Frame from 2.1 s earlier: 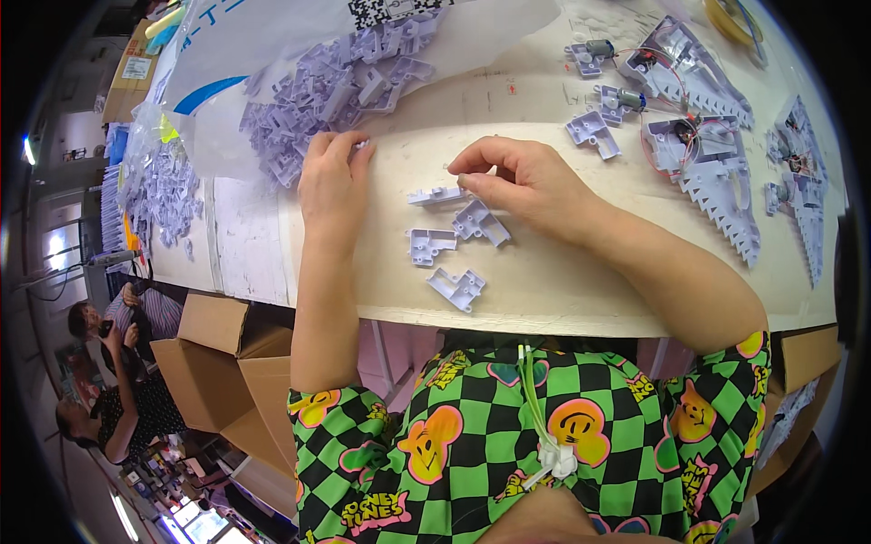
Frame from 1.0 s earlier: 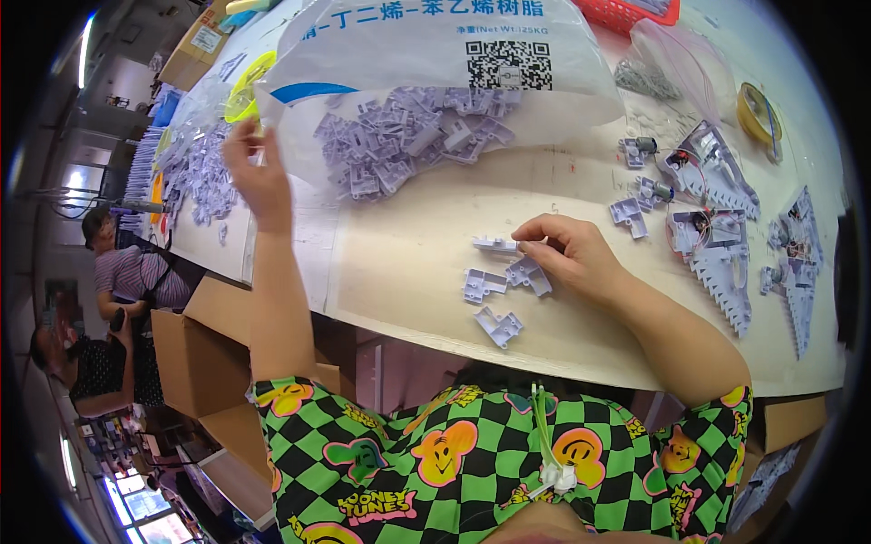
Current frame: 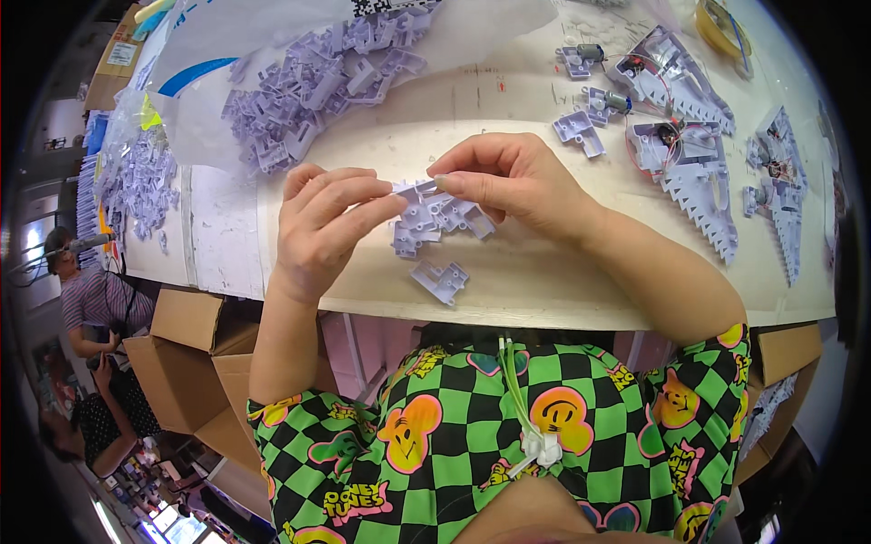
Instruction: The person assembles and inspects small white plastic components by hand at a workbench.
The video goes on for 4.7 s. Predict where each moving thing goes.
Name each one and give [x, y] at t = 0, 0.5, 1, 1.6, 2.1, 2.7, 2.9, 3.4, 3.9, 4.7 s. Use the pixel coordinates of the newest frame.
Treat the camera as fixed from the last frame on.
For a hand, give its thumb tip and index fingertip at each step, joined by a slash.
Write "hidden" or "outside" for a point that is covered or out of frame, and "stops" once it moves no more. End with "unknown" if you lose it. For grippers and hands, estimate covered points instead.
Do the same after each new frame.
white plastic housing part: [419, 203] [416, 198] [428, 226] [428, 226] [428, 226] [428, 226] [428, 226] hidden hidden hidden
white plastic housing part: hidden hidden hidden hidden [347, 81] [351, 75] [340, 53] [409, 153] [413, 184] [418, 196]
left hand: [381, 211]/[396, 200] [381, 228]/[390, 220] [365, 103]/[349, 73] [364, 87]/[357, 67] [337, 88]/[341, 71] [351, 78]/[354, 60] [337, 74]/[345, 62] [414, 179]/[414, 140] [401, 215]/[380, 154] [326, 153]/[310, 120]
right hand: [447, 183]/[435, 183] [449, 187]/[430, 183] [452, 201]/[446, 189] [457, 181]/[450, 172] [464, 158]/[455, 151] [458, 161]/[450, 156] [460, 156]/[453, 140] [450, 169]/[443, 162] [452, 160]/[440, 164] [445, 199]/[448, 189]

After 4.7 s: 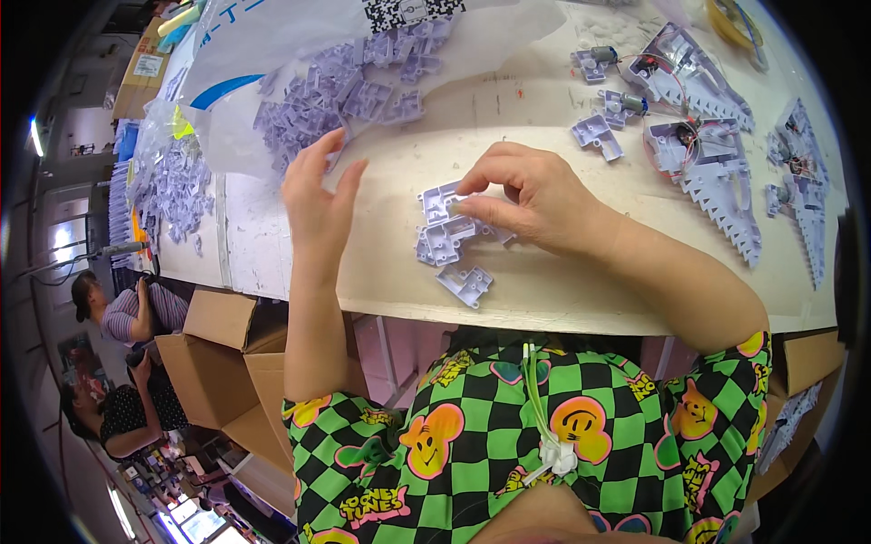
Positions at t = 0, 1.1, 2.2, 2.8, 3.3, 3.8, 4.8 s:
white plastic housing part: hidden [452, 141] [459, 234] hidden hidden hidden hidden
white plastic housing part: hidden hidden hidden hidden [483, 139] [470, 132] [438, 186]
left hand: [353, 163]/[336, 131] [430, 173]/[419, 131] [370, 129]/[356, 107] [446, 171]/[434, 144] [435, 150]/[438, 128] [435, 141]/[441, 114] [409, 201]/[403, 174]
right hand: [467, 206]/[470, 196] [468, 178]/[453, 184] [483, 156]/[470, 147] [473, 147]/[461, 137] [506, 153]/[502, 137] [491, 101]/[481, 115] [473, 195]/[462, 191]

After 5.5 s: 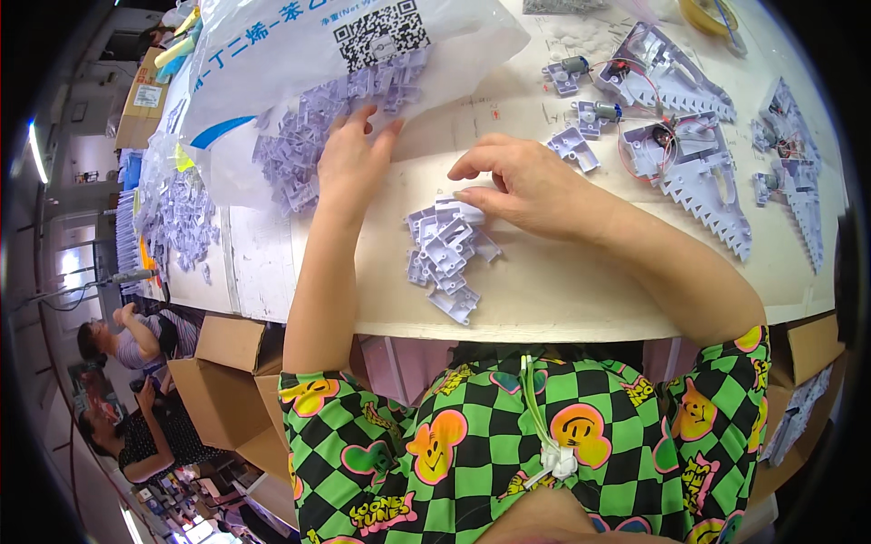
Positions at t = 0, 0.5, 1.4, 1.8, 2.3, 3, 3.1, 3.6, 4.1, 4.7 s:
white plastic housing part: hidden [434, 148] [428, 201] [433, 223] [431, 221] hidden hidden hidden hidden hidden
white plastic housing part: hidden hidden hidden hidden hidden [444, 148] [447, 146] [458, 119] [476, 100] [462, 127]
white plastic housing part: hidden hidden hidden hidden hidden [437, 185] [444, 185] [442, 196] [434, 202] [444, 213]
left hand: [388, 126]/[370, 109] [426, 174]/[408, 148] [430, 232]/[388, 177] [389, 164]/[361, 128] [317, 94]/[310, 80] [429, 196]/[441, 184] [435, 199]/[440, 182] [422, 211]/[432, 211] [419, 222]/[427, 223] [405, 222]/[429, 209]
right hand: [469, 197]/[465, 180] [466, 155]/[465, 149] [464, 191]/[448, 197] [460, 241]/[446, 214] [463, 206]/[451, 181] [461, 157]/[452, 140] [463, 153]/[455, 140] [491, 121]/[465, 123] [508, 103]/[490, 111] [494, 122]/[474, 131]

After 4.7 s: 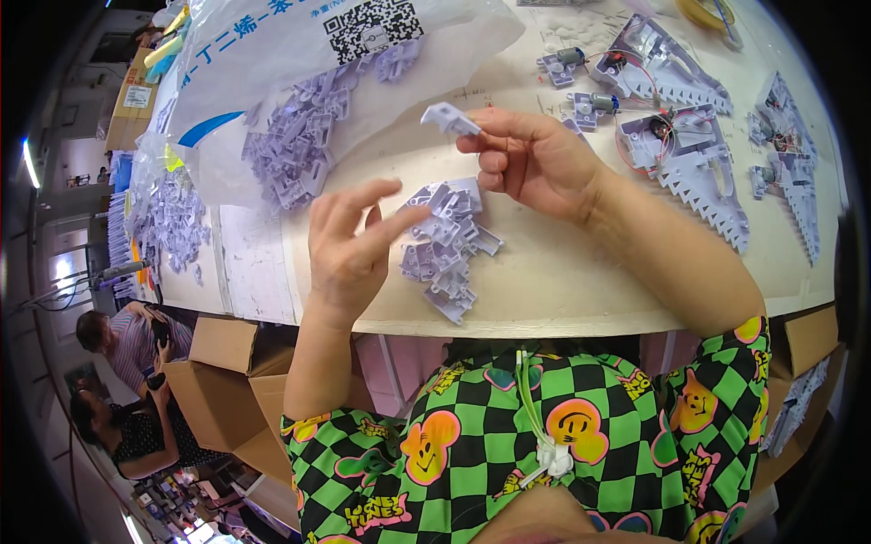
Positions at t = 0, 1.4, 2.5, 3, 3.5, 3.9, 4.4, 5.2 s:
white plastic housing part: [449, 121] [439, 214] [431, 209] [442, 209] hidden hidden hidden hidden
white plastic housing part: hidden hidden hidden [382, 81] [412, 135] [417, 161] [414, 197] hidden
left hand: [392, 221]/[417, 207] [406, 221]/[402, 189] [342, 127]/[324, 107] [400, 91]/[378, 70] [408, 159]/[419, 151] [426, 203]/[369, 128] [430, 238]/[390, 176] [488, 295]/[404, 203]
right hand: [483, 115]/[462, 125] [444, 172]/[439, 180] [447, 217]/[465, 191] [457, 166]/[462, 154] [442, 160]/[436, 153] [449, 170]/[435, 159] [442, 184]/[424, 188] [456, 134]/[451, 108]

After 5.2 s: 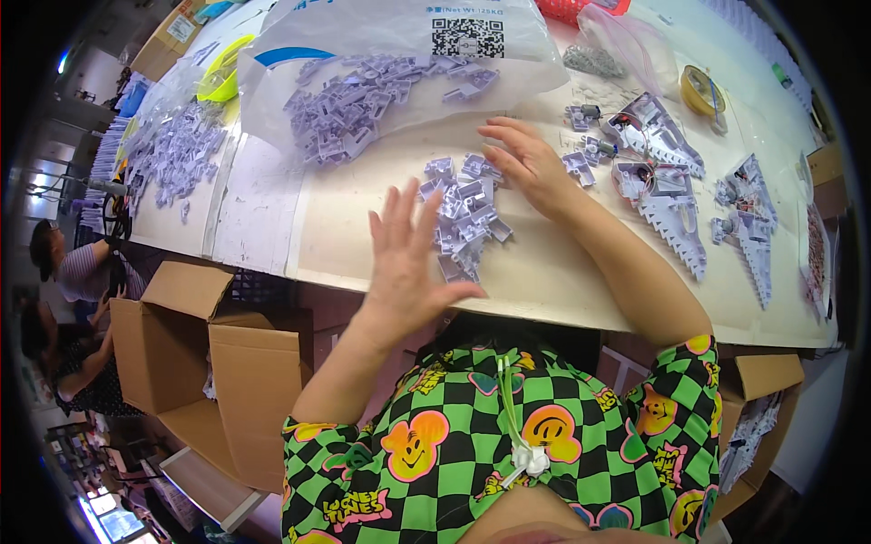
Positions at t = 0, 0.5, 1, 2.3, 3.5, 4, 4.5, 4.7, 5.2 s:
bunch of white plastic parts: [464, 212] [450, 194] [457, 165] [215, 147] hidden hidden hidden hidden hidden
white plastic housing part: hidden hidden [415, 144] [415, 144] [415, 144] [423, 151] [362, 175] [238, 194] hidden
left hand: [481, 294]/[435, 191] [477, 217]/[442, 147] [481, 170]/[453, 124] [238, 138]/[220, 132] [255, 126]/[246, 102] [431, 177]/[420, 136] [374, 201]/[356, 158] [248, 198]/[236, 177] [327, 156]/[311, 127]
right hand: [488, 152]/[485, 133] [447, 150]/[445, 138] [468, 112]/[465, 109] [240, 117]/[240, 122] [428, 328]/[413, 322] [414, 325]/[399, 321] [415, 322]/[399, 320] [415, 329]/[398, 325] [427, 329]/[404, 326]

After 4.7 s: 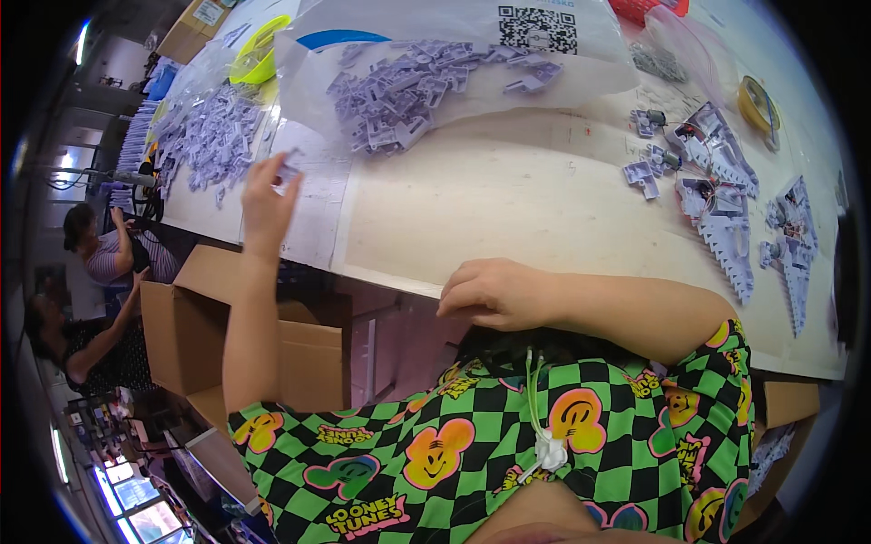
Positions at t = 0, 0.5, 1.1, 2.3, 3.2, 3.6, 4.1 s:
white plastic housing part: hidden hidden [488, 190] [461, 201] [500, 223] stops
white plastic housing part: hidden hidden hidden hidden [422, 197] [465, 204] [500, 174]
white plastic housing part: hidden hidden [443, 191] [415, 188] stops
left hand: [297, 175]/[285, 153] [382, 137]/[366, 107] [456, 215]/[448, 156] [462, 220]/[435, 176] [421, 223]/[409, 183] [455, 223]/[440, 169] [430, 223]/[388, 164]
right hand: [465, 321]/[448, 316] [477, 322]/[454, 318] [473, 327]/[458, 317] [492, 208]/[486, 179] [515, 194]/[508, 178] [490, 188]/[479, 182] [520, 163]/[518, 162]

